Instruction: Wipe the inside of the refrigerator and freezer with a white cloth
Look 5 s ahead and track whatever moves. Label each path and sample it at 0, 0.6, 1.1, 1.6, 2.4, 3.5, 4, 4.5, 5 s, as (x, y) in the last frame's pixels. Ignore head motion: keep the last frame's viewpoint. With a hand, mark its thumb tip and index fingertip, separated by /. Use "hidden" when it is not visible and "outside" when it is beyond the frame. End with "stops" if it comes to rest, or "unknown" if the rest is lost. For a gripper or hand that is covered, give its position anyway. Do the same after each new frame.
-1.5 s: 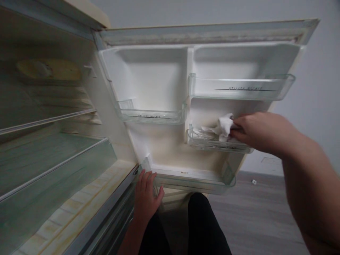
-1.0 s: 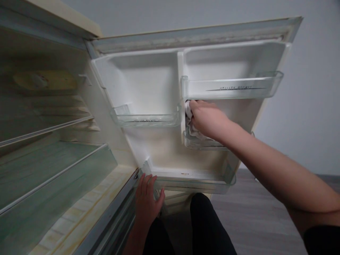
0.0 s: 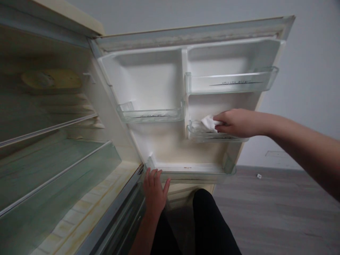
white cloth: (209, 124) (190, 157) (204, 151) (202, 152) (199, 154) (172, 185) (168, 137) (173, 127) (163, 145)
left hand: (168, 179)/(162, 171) (167, 181)/(161, 173) (169, 181)/(162, 172) (169, 181)/(163, 172) (169, 181)/(162, 172) (163, 185)/(163, 177) (170, 139)/(156, 126) (183, 134)/(165, 121) (165, 145)/(153, 132)
right hand: (216, 129)/(217, 130) (195, 156)/(190, 153) (202, 139)/(198, 137) unknown

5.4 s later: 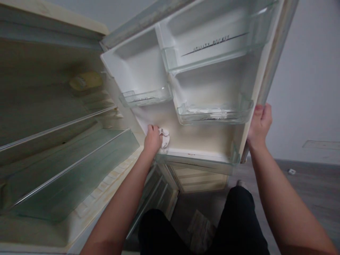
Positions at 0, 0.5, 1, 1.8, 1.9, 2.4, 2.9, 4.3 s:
white cloth: (164, 137) (172, 148) (216, 154) (213, 153) (218, 150) (232, 137) (188, 133) (222, 139)
left hand: (161, 136)/(160, 130) (173, 153)/(170, 150) (212, 161)/(215, 154) (215, 161)/(208, 158) (217, 141)/(217, 145) (231, 145)/(237, 129) (194, 141)/(197, 131) (215, 150)/(226, 153)
right hand: (262, 106)/(252, 107) (262, 106)/(252, 108) (262, 107)/(252, 106) (260, 108)/(249, 114) (260, 108)/(249, 115) (261, 109)/(251, 117) unknown

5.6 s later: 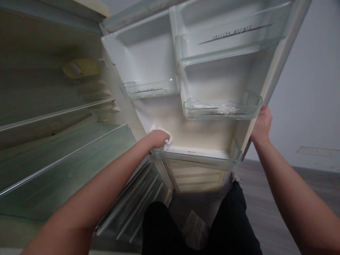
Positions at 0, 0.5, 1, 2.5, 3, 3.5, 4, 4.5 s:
white cloth: (165, 140) (191, 148) (225, 154) (149, 163) (155, 154) (157, 146) (132, 106) (148, 136)
left hand: (163, 143)/(168, 144) (189, 152)/(196, 152) (231, 158)/(233, 163) (160, 160)/(159, 157) (156, 160)/(150, 146) (156, 140)/(154, 138) (146, 108)/(136, 104) (154, 137)/(150, 132)

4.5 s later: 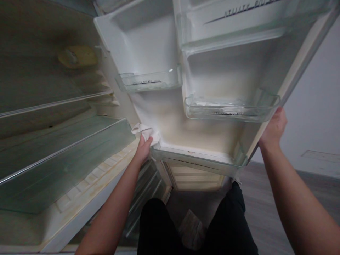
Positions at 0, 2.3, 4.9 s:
white cloth: (146, 133) (149, 159) (207, 164)
left hand: (152, 135)/(148, 129) (150, 154)/(160, 147) (227, 179)/(224, 174)

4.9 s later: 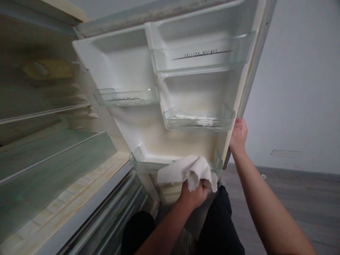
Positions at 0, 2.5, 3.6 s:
white cloth: (190, 172) (155, 140) (133, 147)
refrigerator door with clear shelves: (167, 94) (169, 95) (162, 103)
left hand: (208, 184)/(205, 179) (150, 146)/(150, 147) (130, 140)/(130, 135)
right hand: (240, 118)/(233, 126) (241, 119)/(234, 128) (244, 141)/(241, 148)

